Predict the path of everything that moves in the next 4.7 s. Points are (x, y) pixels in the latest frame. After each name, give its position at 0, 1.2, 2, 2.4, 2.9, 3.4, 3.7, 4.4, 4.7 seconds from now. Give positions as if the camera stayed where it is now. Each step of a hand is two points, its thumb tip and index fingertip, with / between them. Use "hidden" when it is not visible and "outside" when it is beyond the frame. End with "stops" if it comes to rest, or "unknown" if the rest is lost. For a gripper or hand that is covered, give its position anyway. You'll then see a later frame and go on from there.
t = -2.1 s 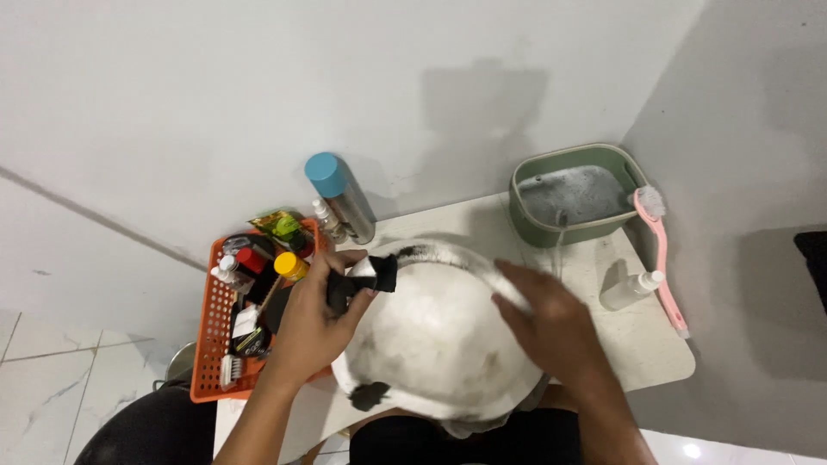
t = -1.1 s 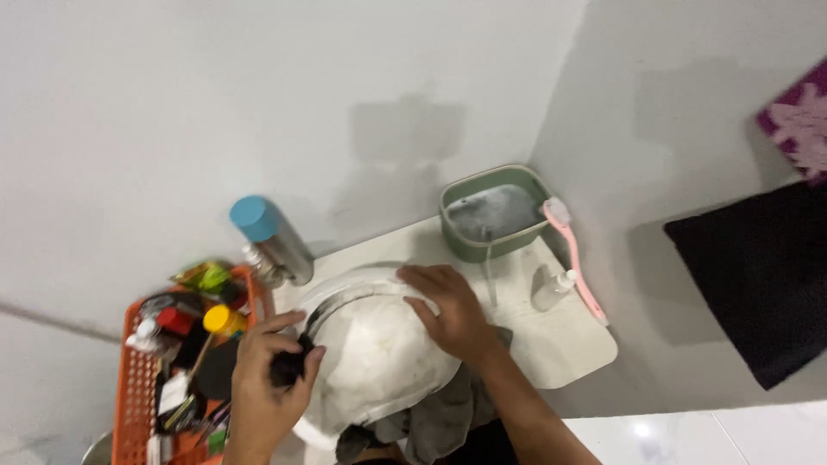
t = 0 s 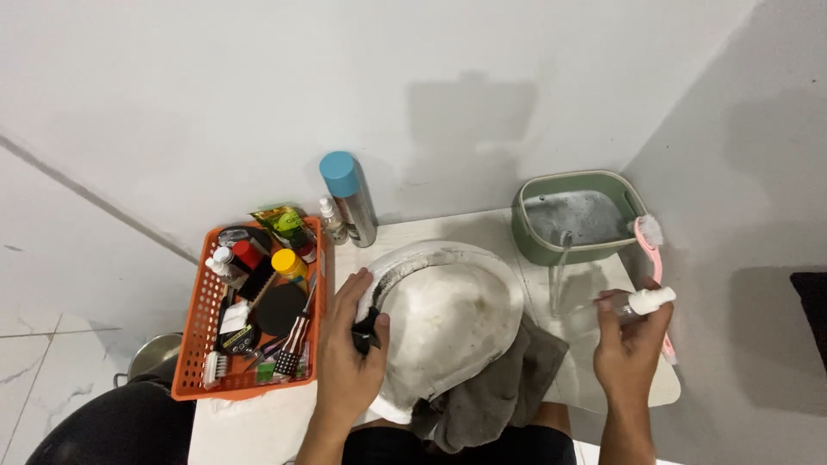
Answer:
white foam helmet liner: (442, 325) (430, 325) (419, 329) (422, 326) (422, 325) (421, 328) (417, 329) (414, 331) (419, 321)
clear spray bottle with white nozzle: (631, 307) (400, 334) (458, 294) (625, 309) (611, 321) stops
clear-handled toothbrush: (560, 274) (560, 274) (560, 274) (560, 274) (560, 274) (560, 274) (562, 261) (560, 225) (501, 260)
left hand: (380, 315)/(370, 275) (374, 324)/(360, 285) (370, 322)/(356, 284) (373, 320)/(356, 284) (371, 318)/(356, 281) (368, 318)/(352, 280) (370, 318)/(355, 280) (367, 325)/(351, 287) (376, 326)/(354, 287)
right hand: (605, 304)/(636, 284) (378, 333)/(377, 287) (455, 300)/(469, 250) (620, 295)/(651, 279) (621, 321)/(686, 317) (540, 294)/(581, 271) (556, 264)/(563, 253) (589, 242)/(575, 230) (510, 280)/(507, 273)

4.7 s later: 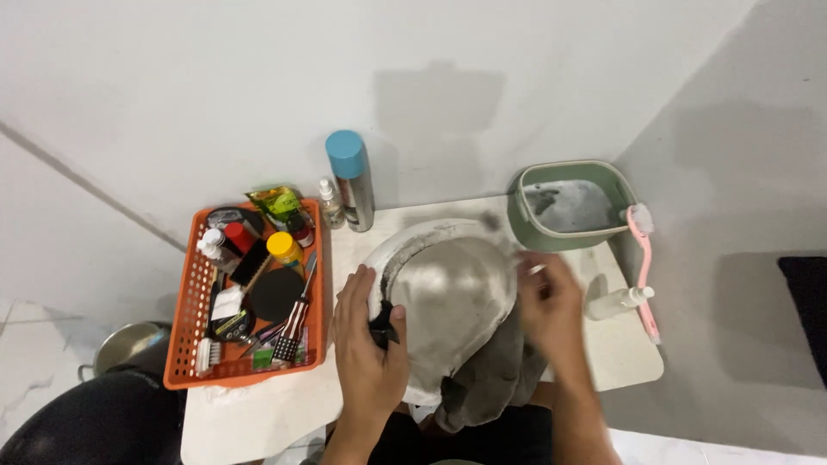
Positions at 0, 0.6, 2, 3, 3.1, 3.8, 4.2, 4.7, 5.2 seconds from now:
clear-handled toothbrush: (512, 245) (420, 297) (431, 262) (410, 295) (439, 260) (416, 291) (445, 258) (409, 288) (407, 293)
right hand: (521, 265)/(518, 257) (434, 305)/(425, 298) (437, 287)/(429, 284) (429, 296)/(424, 301) (444, 280)/(439, 276) (431, 306)/(419, 302) (457, 279)/(446, 271) (427, 293)/(416, 293) (422, 298)/(412, 292)

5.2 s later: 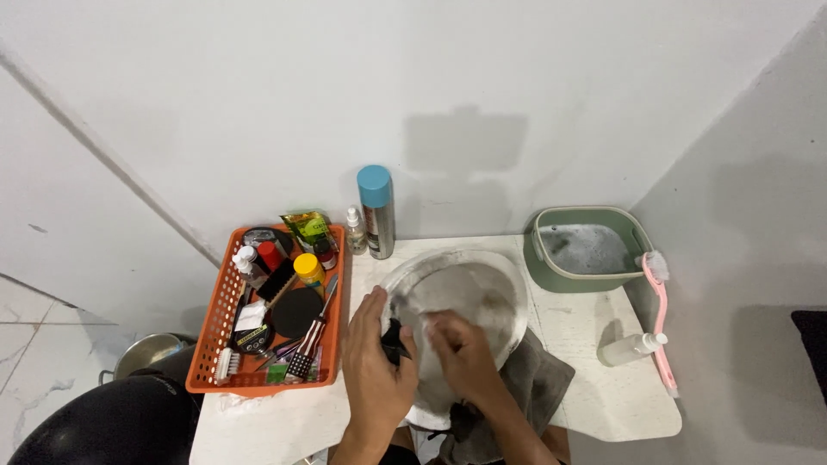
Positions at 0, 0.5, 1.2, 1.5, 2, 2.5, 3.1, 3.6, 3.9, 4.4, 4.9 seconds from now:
clear-handled toothbrush: (420, 316) (573, 237) (548, 257) (434, 313) (443, 301) (448, 288) (422, 322) (426, 314) (422, 323) (433, 304) (469, 283)
right hand: (433, 324)/(425, 317) (587, 251)/(582, 242) (560, 277)/(553, 277) (445, 329)/(439, 325) (447, 318)/(442, 316) (452, 313)/(445, 309) (438, 329)/(439, 332) (436, 326)/(435, 328) (432, 329)/(434, 334) (433, 327)/(440, 335) (464, 308)/(464, 306)

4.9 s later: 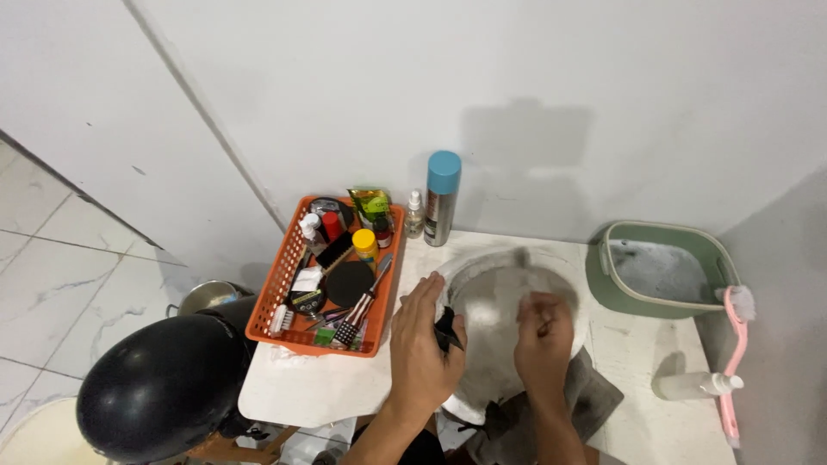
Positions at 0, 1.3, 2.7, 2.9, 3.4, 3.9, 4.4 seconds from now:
clear-handled toothbrush: (527, 283) (494, 294) (508, 290) (478, 311) (476, 313) (648, 259) (632, 266)
right hand: (518, 307)/(518, 305) (511, 307)/(508, 304) (508, 309)/(507, 309) (497, 319)/(496, 317) (496, 324)/(492, 330) (665, 275)/(657, 267) (655, 284)/(640, 276)

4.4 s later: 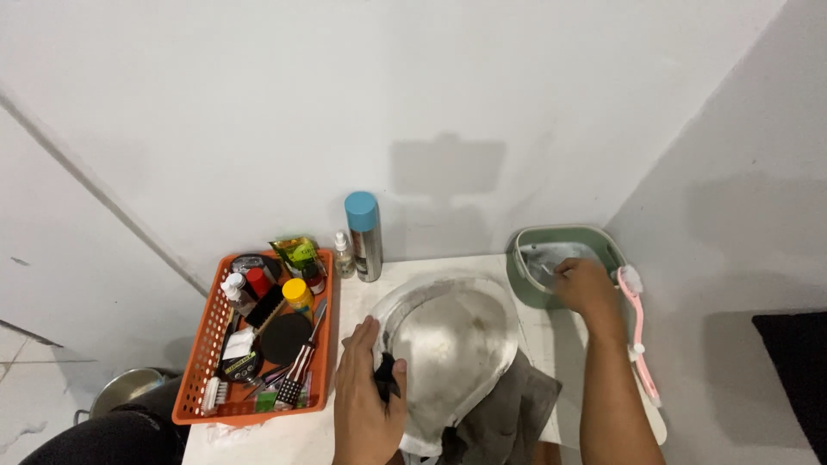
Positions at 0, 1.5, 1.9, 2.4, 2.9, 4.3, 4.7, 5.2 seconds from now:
clear spray bottle with white nozzle: (633, 354) hidden hidden hidden hidden (633, 361) (542, 360) (463, 339)
clear-handled toothbrush: (545, 267) (437, 329) (448, 313) (423, 339) (418, 351) (567, 316) stops
left hand: (398, 361)/(374, 321) (418, 373)/(386, 321) (416, 368)/(383, 320) (415, 370)/(384, 320) (414, 372)/(383, 321) (414, 362)/(385, 309) (419, 367)/(393, 317) (418, 383)/(392, 322)
right hand: (566, 279)/(554, 275) (449, 343)/(441, 340) (458, 331)/(451, 327) (445, 340)/(442, 352) (439, 349)/(435, 359) (612, 348)/(664, 340) (535, 348)/(567, 315) (458, 328)/(458, 286)

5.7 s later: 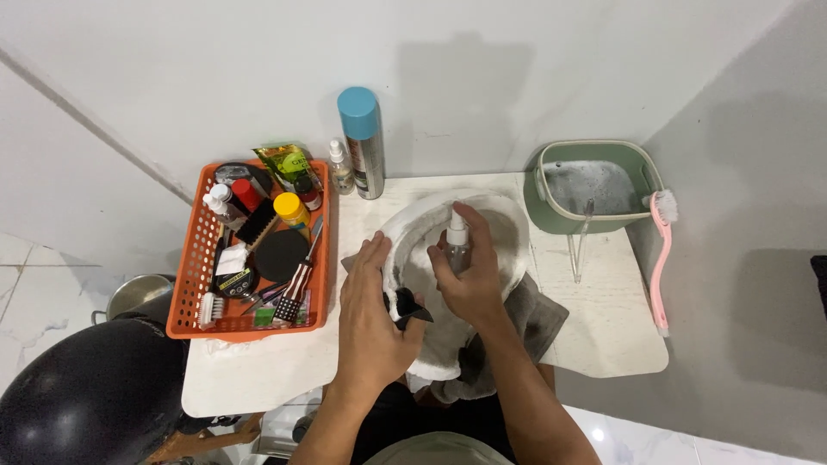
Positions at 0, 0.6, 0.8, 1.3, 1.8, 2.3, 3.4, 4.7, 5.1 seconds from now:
clear spray bottle with white nozzle: (456, 253) (436, 258) (427, 267) (519, 269) (660, 297) (654, 308) stops
clear-handled toothbrush: (580, 240) (580, 240) (580, 240) (580, 240) (580, 240) (580, 240) (457, 240) (457, 231) (459, 231)
left hand: (414, 307)/(387, 242) (413, 311)/(385, 241) (409, 314)/(384, 240) (408, 297)/(381, 237) (412, 291)/(381, 235) (411, 290)/(384, 236) (413, 295)/(382, 242) stops
right hand: (434, 249)/(452, 207) (418, 257)/(423, 223) (405, 273)/(410, 232) (503, 273)/(536, 234) (643, 284)/(673, 273) (642, 297)/(676, 289) (463, 258)/(457, 260) (458, 255)/(456, 259) (471, 246)/(468, 246)

